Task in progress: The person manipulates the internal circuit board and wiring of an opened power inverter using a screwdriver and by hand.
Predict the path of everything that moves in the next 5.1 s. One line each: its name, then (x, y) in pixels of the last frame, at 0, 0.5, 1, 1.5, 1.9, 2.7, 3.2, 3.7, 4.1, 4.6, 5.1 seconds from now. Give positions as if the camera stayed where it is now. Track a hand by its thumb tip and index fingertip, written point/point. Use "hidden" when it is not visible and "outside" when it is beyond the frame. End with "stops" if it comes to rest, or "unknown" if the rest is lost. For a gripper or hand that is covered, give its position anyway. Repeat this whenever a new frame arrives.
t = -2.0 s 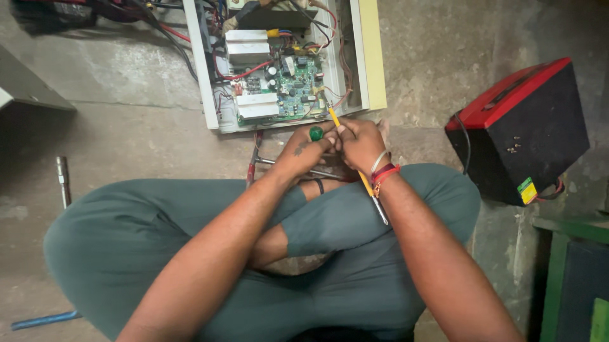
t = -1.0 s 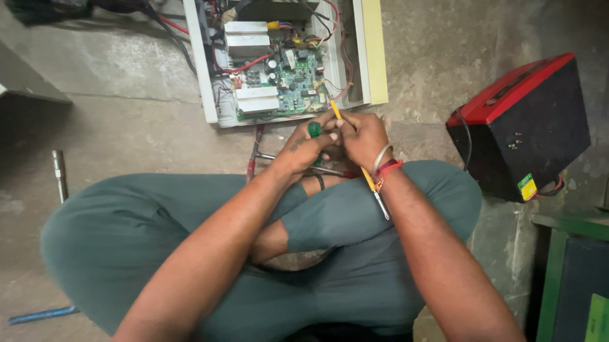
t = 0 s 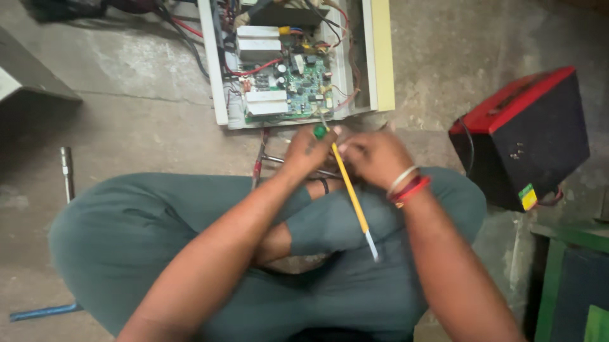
yellow double-ended screwdriver: (349, 186) (314, 181) (309, 183) (308, 185) (309, 175) (322, 149) (323, 144) (321, 148) (322, 150) (324, 167) (333, 120)
green-handled screwdriver: (320, 132) (321, 132) (322, 133) (323, 134) (310, 124) (309, 105) (310, 103) (311, 104) (315, 110) (323, 121) (304, 86)
left hand: (337, 131)/(334, 146) (328, 137)/(319, 121) (326, 137)/(316, 115) (327, 140)/(319, 121) (326, 124)/(328, 130) (335, 98)/(340, 103) (338, 99)/(339, 101) (341, 97)/(342, 108) (340, 103)/(343, 107) (344, 124)/(337, 131) (331, 70)/(338, 74)
right hand: (342, 148)/(341, 144) (341, 80)/(344, 84) (339, 76)/(346, 81) (338, 80)/(341, 80) (351, 98)/(352, 93) (352, 95)/(355, 87) (347, 99)/(349, 91) (341, 99)/(352, 92) (387, 70)/(386, 75) (393, 72)/(398, 67) (336, 146)/(342, 146)

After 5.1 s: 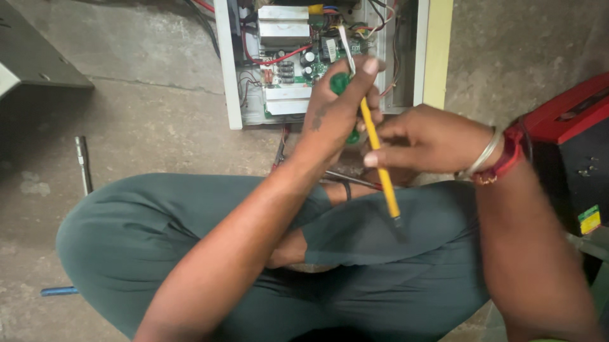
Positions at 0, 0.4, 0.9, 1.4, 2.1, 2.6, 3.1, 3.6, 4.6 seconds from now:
yellow double-ended screwdriver: (372, 135) (553, 59) (448, 87) (428, 115) stops
green-handled screwdriver: (340, 85) (349, 77) (352, 179) hidden hidden (348, 163) hidden hidden hidden
thin multicolored wire bundle with white connectors: (388, 90) (388, 90) (388, 90) (388, 90) (388, 90) (364, 85) (359, 83) (358, 88) hidden
left hand: (374, 67)/(382, 69) (358, 49)/(371, 59) (363, 195)/(354, 179) (366, 165)/(370, 139) (376, 155)/(360, 108) (375, 120)/(359, 82) (360, 146)/(355, 111) (349, 152)/(349, 113) (352, 151)/(352, 123)
right hand: (372, 157)/(379, 155) (506, 75)/(505, 66) (440, 99)/(452, 94) (445, 110)/(445, 106) (387, 51)/(394, 43) (367, 82)/(368, 71) (362, 72)/(367, 68) (359, 67)/(359, 70) (358, 66)/(368, 57)

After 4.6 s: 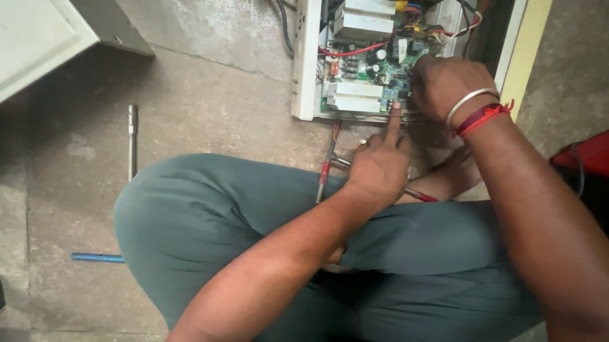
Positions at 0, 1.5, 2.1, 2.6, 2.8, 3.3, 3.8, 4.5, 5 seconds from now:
right hand: (417, 84)/(428, 76) (424, 88)/(431, 80) (430, 90)/(439, 83) (434, 92)/(444, 85) (433, 93)/(438, 85) (433, 83)/(443, 83) (437, 93)/(444, 86) (441, 90)/(443, 87) (443, 89)/(447, 91)

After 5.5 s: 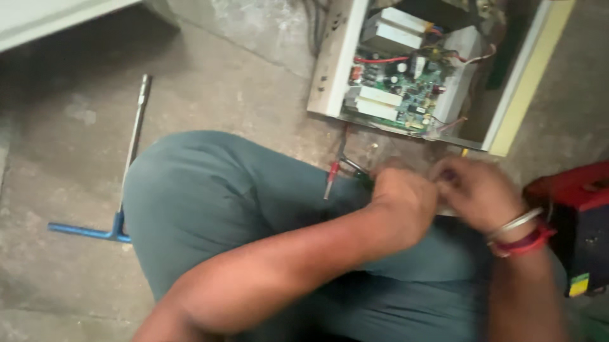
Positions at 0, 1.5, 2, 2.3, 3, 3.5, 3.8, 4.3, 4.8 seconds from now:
red T-handle socket wrench: (351, 164) (351, 164) (351, 164) (351, 164) (351, 164) (351, 164) (351, 180) (367, 176) (367, 176)
left hand: (416, 209)/(419, 200) (405, 254)/(397, 216) (389, 237)/(387, 230) (379, 175)/(392, 143) (395, 213)/(389, 189) (395, 225)/(408, 193) (392, 237)/(393, 206) (398, 237)/(396, 203) (402, 227)/(397, 209)
right hand: (437, 184)/(435, 175) (405, 180)/(406, 173) (397, 183)/(413, 150) (402, 195)/(422, 145) (422, 149)/(430, 147) (387, 156)/(382, 134) (382, 163)/(379, 152) (378, 154)/(391, 136) (389, 148)/(384, 143)

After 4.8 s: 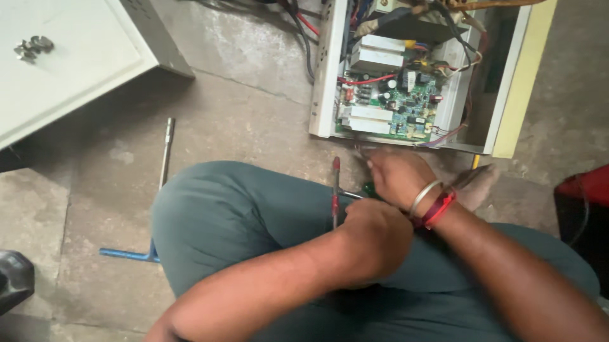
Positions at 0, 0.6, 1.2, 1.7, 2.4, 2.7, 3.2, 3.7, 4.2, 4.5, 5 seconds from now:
left hand: (392, 242)/(387, 224) (384, 247)/(379, 234) (383, 244)/(376, 234) (353, 158)/(335, 149) (357, 76)/(357, 53) (354, 59)/(356, 37) (406, 112)/(413, 97) (426, 185)/(440, 168) (429, 179)/(442, 151) (437, 155)/(446, 120) (437, 142)/(444, 115)
right hand: (373, 166)/(369, 162) (373, 164)/(374, 167) (361, 169)/(356, 163) (368, 195)/(372, 190) (387, 192)/(389, 179) (388, 195)/(389, 182) (384, 194)/(391, 186) (442, 102)/(450, 68) (453, 70)/(451, 79) (449, 74)/(450, 77) (459, 68)/(456, 78)

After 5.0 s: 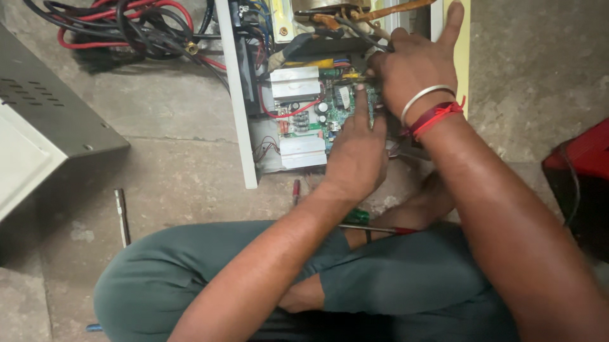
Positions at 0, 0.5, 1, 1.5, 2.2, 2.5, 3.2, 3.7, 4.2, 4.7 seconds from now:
yellow double-ended screwdriver: hidden hidden hidden hidden hidden hidden hidden (576, 49) (520, 107) (453, 119)
left hand: (378, 146)/(377, 118) (382, 158)/(372, 122) (385, 165)/(372, 121) (380, 167)/(370, 125) (382, 165)/(370, 125) (384, 160)/(370, 125) (385, 163)/(376, 133) (383, 163)/(373, 132) (387, 158)/(374, 119) (393, 150)/(375, 104)
right hand: (380, 66)/(381, 76) (385, 73)/(384, 77) (386, 83)/(384, 79) (375, 85)/(381, 78) (390, 81)/(386, 74) (396, 77)/(391, 74) (452, 145)/(454, 137) (552, 77)/(554, 78) (480, 101)/(475, 94) (411, 115)/(409, 109)

